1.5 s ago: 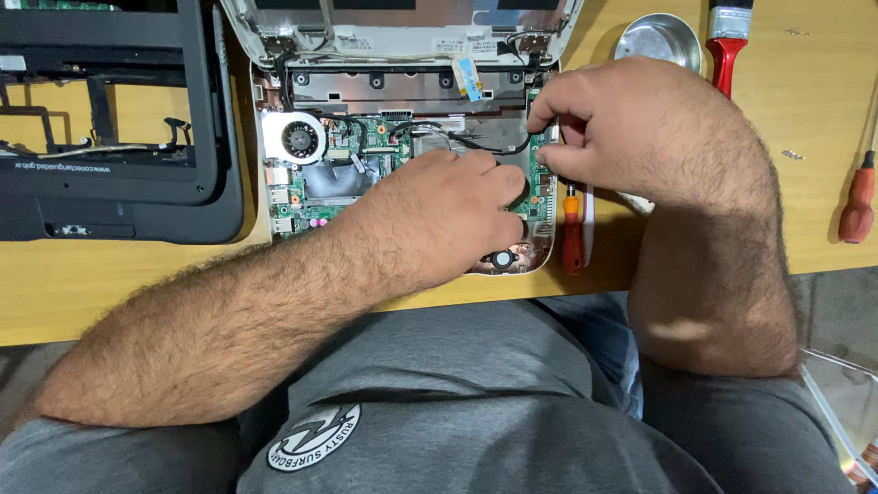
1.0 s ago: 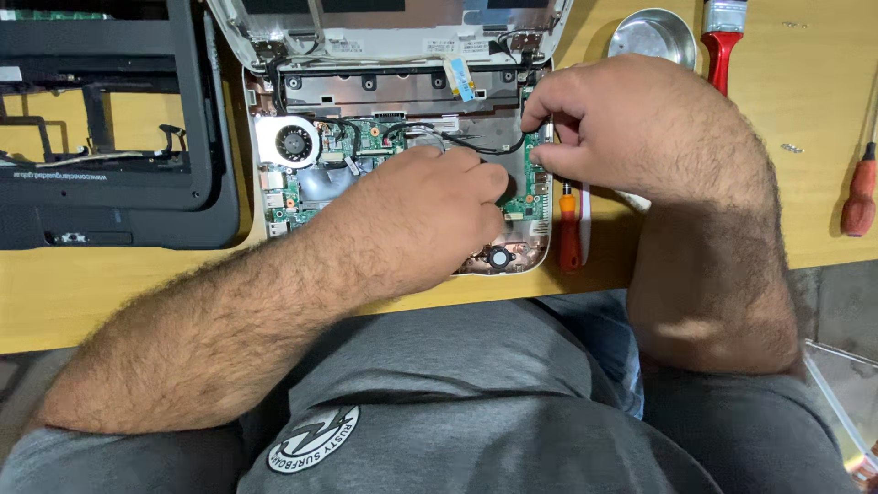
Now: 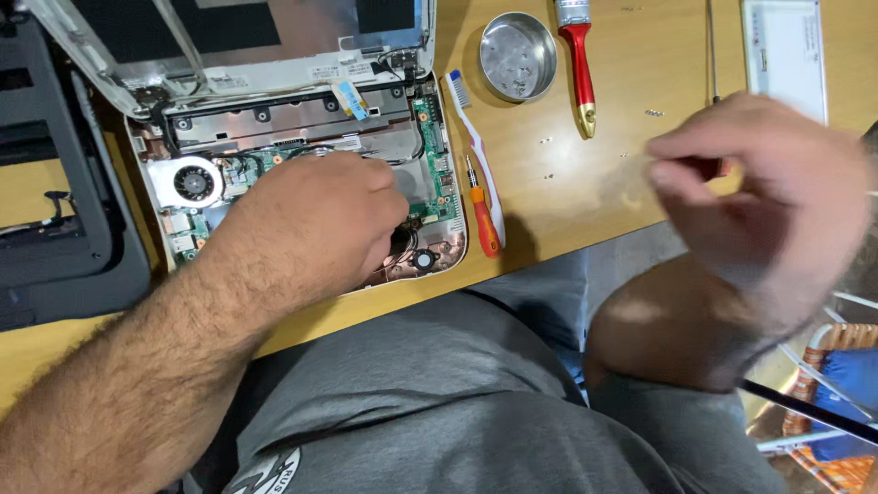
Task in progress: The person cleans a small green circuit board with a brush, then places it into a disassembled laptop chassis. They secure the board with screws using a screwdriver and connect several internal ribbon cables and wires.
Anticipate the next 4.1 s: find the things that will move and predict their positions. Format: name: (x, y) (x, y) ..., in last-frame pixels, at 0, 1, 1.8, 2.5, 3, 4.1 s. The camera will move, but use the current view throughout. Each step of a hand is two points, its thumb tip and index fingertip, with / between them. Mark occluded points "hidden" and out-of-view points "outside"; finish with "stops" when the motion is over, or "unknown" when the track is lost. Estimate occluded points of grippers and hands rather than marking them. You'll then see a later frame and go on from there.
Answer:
left hand: (376, 238)/(372, 228) (358, 206)/(354, 203) (343, 188)/(329, 176) (342, 191)/(325, 179) (345, 195)/(326, 183) (348, 198)/(328, 183)
right hand: (650, 149)/(658, 152) (559, 180)/(553, 178) (564, 183)/(558, 183) (578, 186)/(569, 185) (547, 190)/(535, 174) (528, 155)/(531, 144)

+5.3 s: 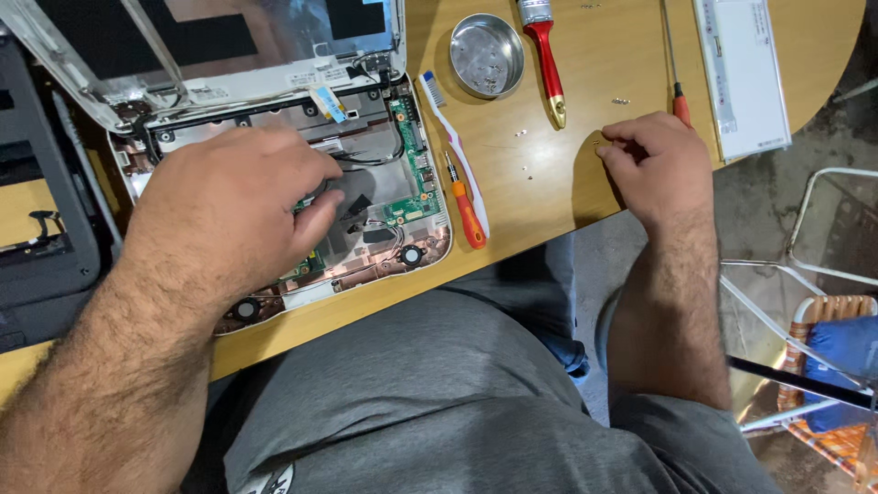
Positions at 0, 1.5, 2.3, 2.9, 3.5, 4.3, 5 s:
left hand: (334, 204)/(325, 180) (387, 244)/(398, 233) (325, 169)/(333, 155) (327, 171)/(332, 167) (323, 180)/(324, 186) (326, 171)/(323, 179) (348, 204)/(342, 210)
right hand: (606, 146)/(605, 134) (576, 152)/(574, 159) (324, 170)/(334, 172) (329, 171)/(337, 171) (318, 177)/(325, 175) (335, 177)/(332, 165) (470, 173)/(478, 166)

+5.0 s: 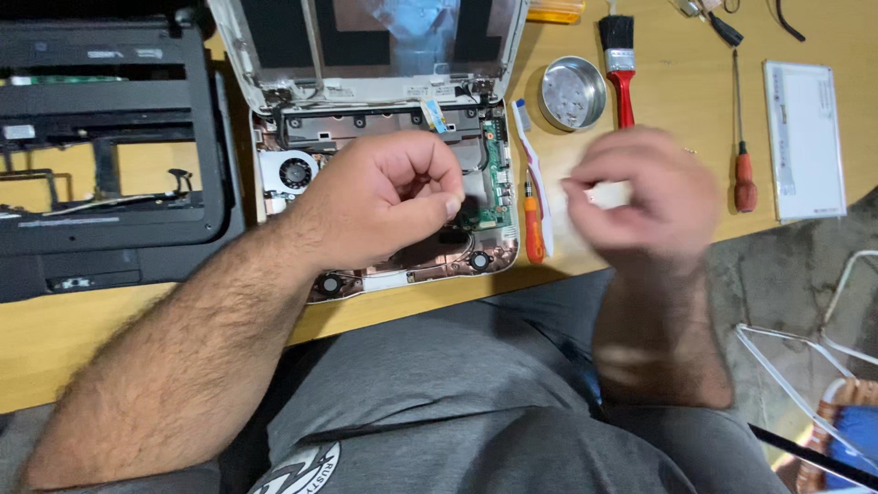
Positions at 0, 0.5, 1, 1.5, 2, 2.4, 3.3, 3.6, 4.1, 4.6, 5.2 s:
small orange-red screwdriver: (531, 217) (531, 217) (531, 217) (531, 217) (531, 217) (531, 217) (527, 222) (581, 203) (612, 268) (579, 270) (576, 269)
left hand: (454, 200)/(450, 204) (450, 209)/(452, 214) (459, 212)/(461, 216) (470, 216)/(468, 227) (476, 233)/(467, 234) (474, 241)/(467, 242) (458, 205)/(455, 210) (467, 212)/(463, 209) (468, 218)/(471, 213) (474, 225)/(471, 221) (474, 226)/(473, 221)
right hand: (560, 189)/(568, 185) (645, 203)/(649, 203) (632, 216)/(645, 213) (477, 223)/(484, 226) (481, 228)/(478, 222) (480, 247)/(478, 235) (534, 241)/(537, 232) (590, 217)/(574, 195) (628, 275)/(714, 282) (589, 283)/(653, 305) (583, 286)/(647, 300)

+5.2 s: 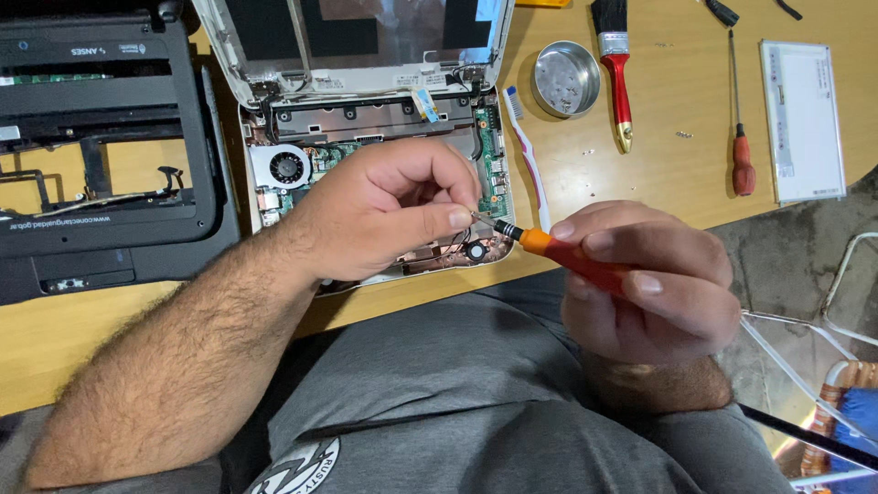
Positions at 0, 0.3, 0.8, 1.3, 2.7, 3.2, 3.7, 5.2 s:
small orange-red screwdriver: (568, 257) (567, 254) (600, 223) (521, 206) (497, 208) (488, 210) (484, 211) (485, 202)
tiny silver screw: (475, 214) (481, 215) (508, 199) hidden hidden hidden hidden hidden
left hand: (467, 217)/(466, 213) (470, 215)/(469, 211) (453, 213)/(455, 199) (418, 239)/(446, 228) (421, 239)/(442, 232) (431, 243)/(438, 237) (431, 241)/(439, 234) (423, 249)/(449, 230)
right hand: (577, 274)/(640, 286) (574, 274)/(628, 290) (618, 218)/(718, 225) (526, 212)/(562, 190) (501, 214)/(524, 189) (494, 218)/(506, 207) (477, 229)/(497, 212) (488, 220)/(496, 199)

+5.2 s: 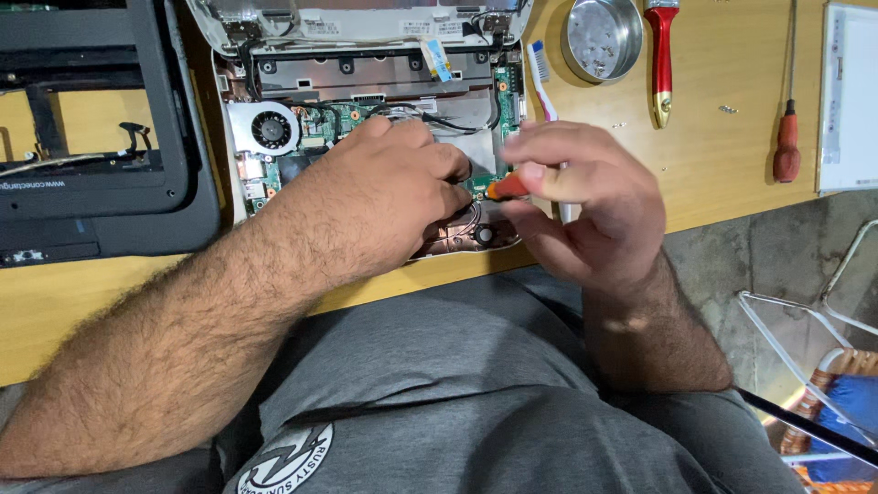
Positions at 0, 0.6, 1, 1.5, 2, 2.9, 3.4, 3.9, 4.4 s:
small orange-red screwdriver: (510, 185) (508, 185) (503, 196) (510, 194) (511, 190) (505, 194) (505, 193) (650, 193) (777, 171)
right hand: (511, 205)/(524, 182) (517, 190)/(524, 175) (505, 202)/(512, 190) (502, 199)/(526, 189) (502, 197)/(542, 197) (499, 195)/(509, 202) (498, 201)/(516, 192) (645, 202)/(704, 182) (791, 172)/(859, 169)

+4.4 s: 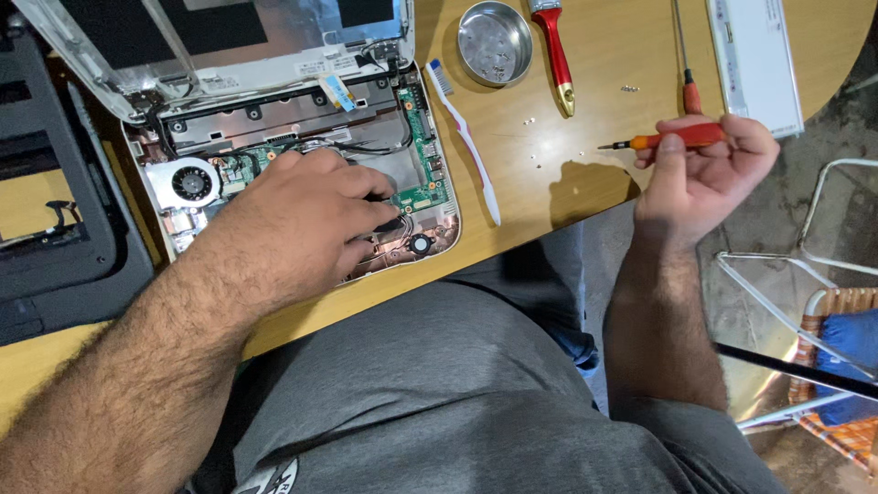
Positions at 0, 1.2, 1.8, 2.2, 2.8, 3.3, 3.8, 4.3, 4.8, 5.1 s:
small orange-red screwdriver: (661, 140) (487, 190) (479, 194) (470, 212) (467, 219) (462, 229) (451, 234) (438, 246) (462, 211) (469, 92)
tiny silver screw: (580, 152) (403, 214) (412, 209) (407, 211) (409, 209) (407, 213) hidden hidden hidden hidden
left hand: (359, 255)/(390, 217) (402, 238)/(405, 206) (398, 214)/(399, 217) (393, 214)/(404, 215) (403, 223)/(404, 218) (395, 224)/(401, 217) (396, 228)/(397, 223) (392, 232)/(393, 231) (402, 257)/(402, 197) (395, 269)/(391, 234)
right hand: (676, 138)/(722, 127) (515, 187)/(567, 163) (496, 204)/(509, 220) (487, 219)/(550, 202) (479, 224)/(543, 221) (482, 224)/(530, 238) (467, 239)/(512, 247) (435, 257)/(477, 254) (471, 219)/(516, 201) (472, 94)/(509, 49)

